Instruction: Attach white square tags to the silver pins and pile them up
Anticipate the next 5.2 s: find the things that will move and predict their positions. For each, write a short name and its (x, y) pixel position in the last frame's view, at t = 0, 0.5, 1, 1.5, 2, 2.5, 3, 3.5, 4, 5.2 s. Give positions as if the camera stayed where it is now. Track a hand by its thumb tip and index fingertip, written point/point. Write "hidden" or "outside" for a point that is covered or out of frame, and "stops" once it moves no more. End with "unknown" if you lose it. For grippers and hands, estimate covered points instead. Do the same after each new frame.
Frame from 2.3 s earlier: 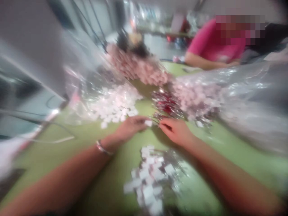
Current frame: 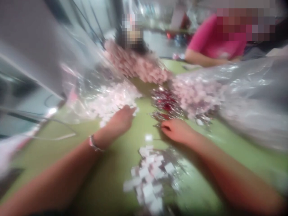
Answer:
white square tag: (135, 113) (148, 123) (149, 124) (151, 132) (152, 133) (153, 151) (151, 148) stops
silver pin: (158, 126) (155, 126) (156, 125) (156, 131) (156, 132) (165, 142) (162, 145) (162, 145) (162, 145) hidden
white square tag: hidden hidden hidden (137, 109) (137, 109) (137, 109) (137, 105) (136, 106) (150, 118) (151, 128)
silver pin: hidden hidden hidden hidden hidden hidden hidden (162, 113) (156, 116) (156, 126)
left hand: (132, 115)/(135, 110) (148, 122)/(149, 121) (150, 124)/(152, 123) (153, 132)/(152, 131) (153, 133)/(153, 133) (158, 144)/(154, 148) (138, 112)/(139, 109) (136, 110)/(137, 104) (149, 118)/(149, 117) (151, 126)/(152, 128)
right hand: (165, 129)/(165, 134) (159, 128)/(158, 133) (161, 125)/(161, 130) (158, 132)/(160, 138) (157, 133)/(160, 138) (165, 120)/(163, 118) (166, 112)/(161, 113) (164, 110)/(164, 109) (159, 120)/(158, 123) (157, 128)/(158, 133)

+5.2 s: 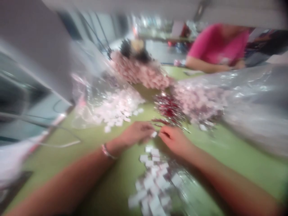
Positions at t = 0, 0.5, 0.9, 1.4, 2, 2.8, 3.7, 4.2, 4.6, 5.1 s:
white square tag: (154, 134) (156, 130) (148, 143) (148, 143) (148, 143) hidden hidden hidden hidden hidden
silver pin: (159, 131) (160, 130) (158, 143) (158, 143) (158, 143) hidden hidden hidden hidden hidden
white square tag: (141, 110) (141, 110) (145, 116) (147, 119) (152, 125) (154, 132) (150, 142) stops
silver pin: hidden hidden (162, 122) (162, 122) (158, 124) (159, 130) (161, 146) stops
white square tag: hidden hidden hidden hidden hidden hidden hidden (141, 115) (146, 120) (151, 125)
left hand: (154, 131)/(155, 133) (155, 127)/(155, 127) (143, 119)/(145, 115) (145, 119)/(146, 118) (152, 122)/(153, 123) (155, 129)/(155, 129) (139, 117)/(138, 119) (138, 118)/(140, 120) (147, 118)/(148, 115) (151, 123)/(150, 123)
right hand: (160, 133)/(161, 139) (159, 133)/(161, 140) (168, 126)/(166, 131) (167, 121)/(166, 123) (161, 128)/(159, 132) (162, 131)/(163, 135) (160, 126)/(161, 131) (161, 124)/(158, 125) (160, 129)/(156, 129) (163, 129)/(160, 131)

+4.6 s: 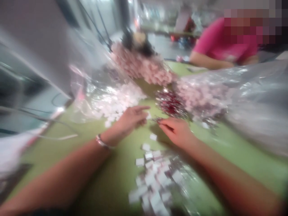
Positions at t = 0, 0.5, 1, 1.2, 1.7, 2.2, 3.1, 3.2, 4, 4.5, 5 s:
white square tag: (148, 116) (153, 121) (154, 127) (154, 132) (156, 130) (154, 132) (154, 132) (154, 132) (154, 132) (154, 132) hidden
silver pin: (156, 121) (159, 122) (160, 126) (159, 133) (160, 131) (163, 138) (163, 138) (163, 138) (163, 138) (163, 138) hidden
white square tag: hidden hidden hidden hidden hidden (134, 117) (145, 118) (146, 117) (151, 119) (150, 121) (155, 128)
silver pin: hidden hidden hidden hidden hidden hidden (157, 120) (157, 120) (158, 122) (158, 123) (160, 128)
left hand: (149, 114)/(150, 111) (153, 119)/(152, 119) (157, 127)/(152, 126) (156, 128)/(152, 130) (158, 129)/(156, 129) (136, 118)/(132, 119) (147, 113)/(146, 115) (147, 113)/(146, 114) (151, 118)/(151, 119) (151, 118)/(151, 119) (156, 126)/(155, 126)
right hand: (161, 125)/(158, 126) (164, 125)/(162, 128) (162, 128)/(164, 131) (159, 134)/(161, 137) (162, 131)/(163, 135) (163, 128)/(167, 135) (166, 123)/(166, 125) (165, 126)/(164, 128) (163, 128)/(160, 130) (163, 128)/(160, 131) (161, 131)/(160, 134)

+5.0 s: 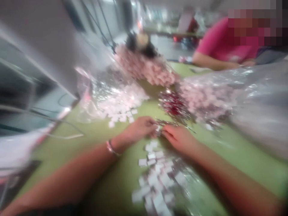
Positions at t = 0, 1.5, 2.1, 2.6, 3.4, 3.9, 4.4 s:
white square tag: (158, 128) (156, 142) (156, 142) (156, 142) (156, 142) hidden hidden
white square tag: hidden (153, 119) (156, 121) (158, 126) (159, 127) (160, 131) (155, 142)
silver pin: hidden (163, 123) (162, 123) (164, 127) (165, 128) (164, 131) hidden
left hand: (159, 127)/(157, 127) (155, 120)/(155, 118) (157, 122)/(157, 119) (158, 126)/(160, 125) (159, 127)/(159, 125) (162, 132)/(161, 130) (135, 121)/(132, 121)
right hand: (163, 132)/(163, 135) (169, 123)/(170, 127) (165, 128)/(167, 135) (166, 133)/(169, 138) (167, 128)/(170, 134) (164, 133)/(166, 140) (172, 119)/(171, 123)

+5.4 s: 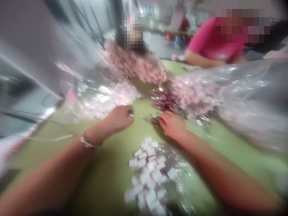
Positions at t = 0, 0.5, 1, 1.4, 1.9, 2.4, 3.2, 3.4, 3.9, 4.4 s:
white square tag: (131, 116) (143, 119) (146, 121) (147, 129) (148, 128) (148, 134) (148, 134) (148, 134) hidden hidden
silver pin: (155, 119) (151, 122) (153, 122) (153, 126) (154, 126) (157, 136) (159, 137) (159, 137) hidden hidden
white square tag: hidden hidden hidden hidden hidden (119, 112) (144, 120) (146, 123) (149, 127) (149, 131)
silver pin: hidden hidden hidden hidden hidden hidden (152, 122) (152, 124) (154, 127) (156, 133)
left hand: (131, 118)/(133, 116) (146, 118)/(145, 121) (146, 118)/(143, 125) (150, 127)/(149, 130) (151, 126)/(152, 128) (123, 115)/(120, 112) (142, 120)/(143, 119) (146, 122)/(147, 121) (149, 126)/(148, 126) (131, 107)/(129, 109)
right hand: (161, 119)/(160, 121) (156, 126)/(155, 129) (160, 124)/(161, 128) (156, 129)/(156, 132) (158, 128)/(157, 131) (155, 134)/(158, 139) (157, 125)/(157, 127) (158, 125)/(156, 128) (158, 127)/(158, 131) (157, 132)/(157, 136)

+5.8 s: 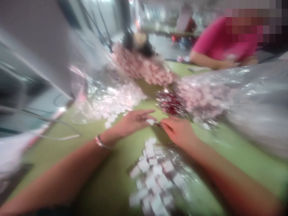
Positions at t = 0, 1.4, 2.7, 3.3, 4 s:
white square tag: (151, 121) (155, 129) (155, 133) (155, 133) hidden
silver pin: (158, 124) (161, 126) (163, 136) (163, 136) hidden
white square tag: hidden hidden (144, 116) (149, 121) (154, 129)
silver pin: hidden hidden (163, 122) (158, 124) (159, 128)
left hand: (152, 124)/(155, 111) (157, 131)/(157, 129) (146, 119)/(147, 115) (150, 124)/(151, 120) (156, 133)/(157, 129)
right hand: (164, 123)/(160, 125) (164, 129)/(163, 132) (167, 123)/(166, 124) (165, 124)/(165, 127) (162, 130)/(161, 135)

